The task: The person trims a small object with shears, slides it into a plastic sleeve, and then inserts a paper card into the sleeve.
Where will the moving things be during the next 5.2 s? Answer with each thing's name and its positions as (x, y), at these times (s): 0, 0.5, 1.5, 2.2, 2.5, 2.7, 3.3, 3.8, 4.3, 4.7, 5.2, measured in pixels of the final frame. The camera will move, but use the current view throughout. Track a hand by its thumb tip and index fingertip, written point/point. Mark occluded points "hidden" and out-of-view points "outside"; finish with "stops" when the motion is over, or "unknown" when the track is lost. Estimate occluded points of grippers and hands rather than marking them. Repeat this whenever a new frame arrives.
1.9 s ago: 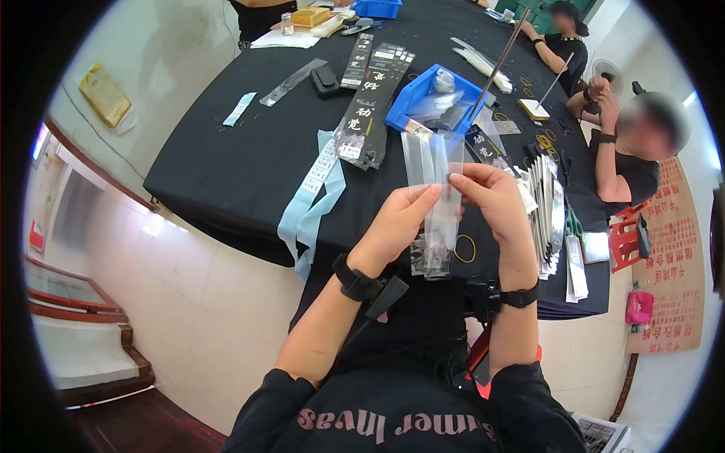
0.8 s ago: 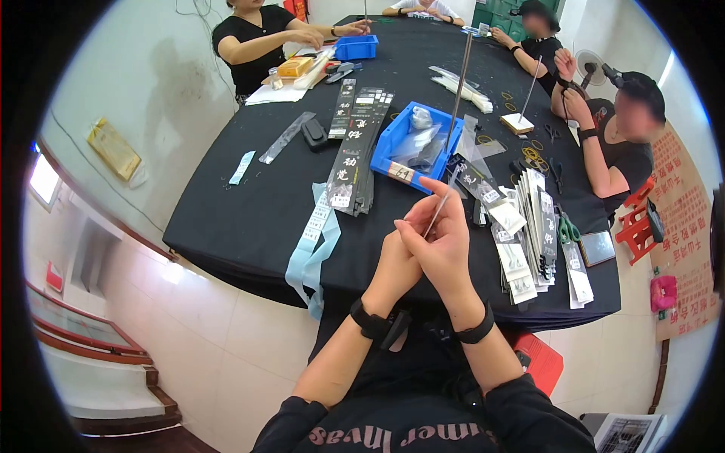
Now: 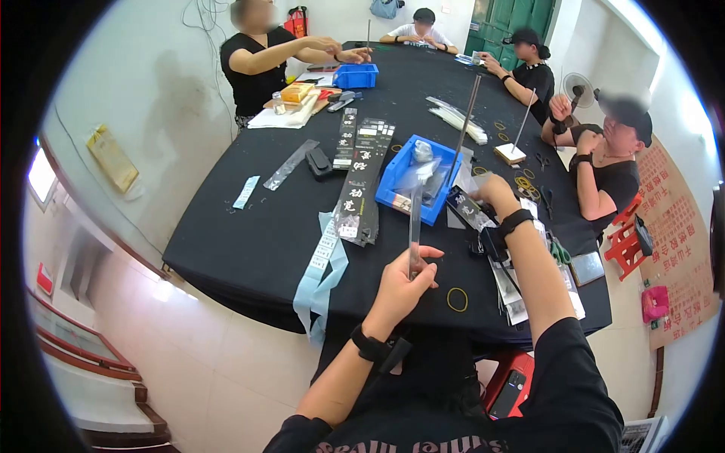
bunch of clear plastic sleeves: (416, 230) (412, 226) (386, 231) (386, 239) (386, 239) (391, 242) (406, 242) (460, 268) (460, 262) (436, 239) (437, 236)
clear plastic sleeve: (471, 185) (478, 181) (404, 218) hidden hidden hidden hidden hidden hidden hidden hidden
clear plastic sleeve: (463, 166) (463, 166) (463, 166) (463, 166) (467, 173) (467, 177) (425, 227) hidden hidden hidden hidden
left hand: (434, 266)/(438, 254) (434, 266)/(438, 255) (410, 248)/(427, 242) (429, 261)/(435, 255) (432, 262)/(439, 257) (432, 264)/(439, 258) (433, 267)/(451, 251) (448, 273)/(447, 261) (446, 272)/(444, 260) (434, 267)/(444, 266) (427, 257)/(440, 250)
right hand: (468, 199)/(484, 196) (484, 192)/(489, 196) (427, 275)/(426, 259) (456, 184)/(477, 180) (465, 186)/(476, 187) (473, 174)/(476, 176) (445, 272)/(455, 258) (417, 281)/(448, 216) (413, 257)/(440, 224) (431, 238)/(435, 222) (448, 237)/(442, 227)

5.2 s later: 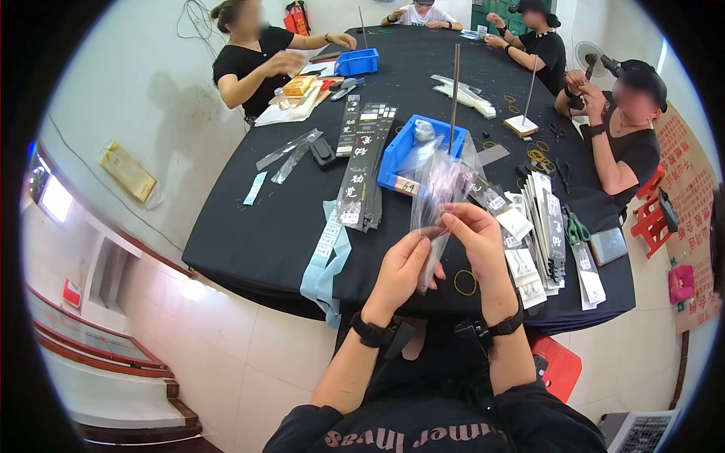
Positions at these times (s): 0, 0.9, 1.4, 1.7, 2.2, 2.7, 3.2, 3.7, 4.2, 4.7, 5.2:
bunch of clear plastic sleeves: (436, 217) (442, 220) (439, 221) (440, 220) (457, 248) (460, 247) (456, 246) (456, 240) (454, 246) (454, 260) (439, 251)
left hand: (426, 240)/(441, 232) (433, 245)/(444, 240) (433, 245)/(443, 239) (435, 246)/(444, 240) (455, 270)/(455, 255) (462, 262)/(462, 249) (459, 265)/(459, 243) (458, 271)/(456, 253) (463, 279)/(459, 267) (462, 297)/(471, 306) (444, 273)/(459, 294)
right hand: (447, 217)/(441, 207) (454, 202)/(453, 200) (457, 201)/(452, 195) (453, 206)/(451, 190) (422, 249)/(442, 186) (414, 244)/(460, 187) (418, 242)/(441, 214) (421, 238)/(449, 206) (423, 241)/(445, 200) (462, 237)/(429, 216) (438, 223)/(405, 207)

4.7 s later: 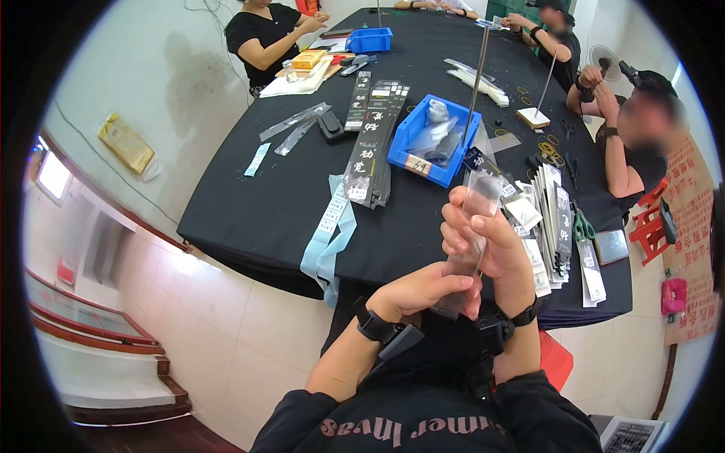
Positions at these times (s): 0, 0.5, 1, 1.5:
bunch of clear plastic sleeves: (468, 243) (454, 233) (302, 215) (298, 216)
left hand: (473, 283)/(479, 292) (456, 256)/(469, 280) (319, 235)/(345, 249) (315, 233)/(347, 229)
right hand: (481, 220)/(446, 196) (459, 203)/(422, 184) (369, 211)/(357, 166) (387, 207)/(365, 193)

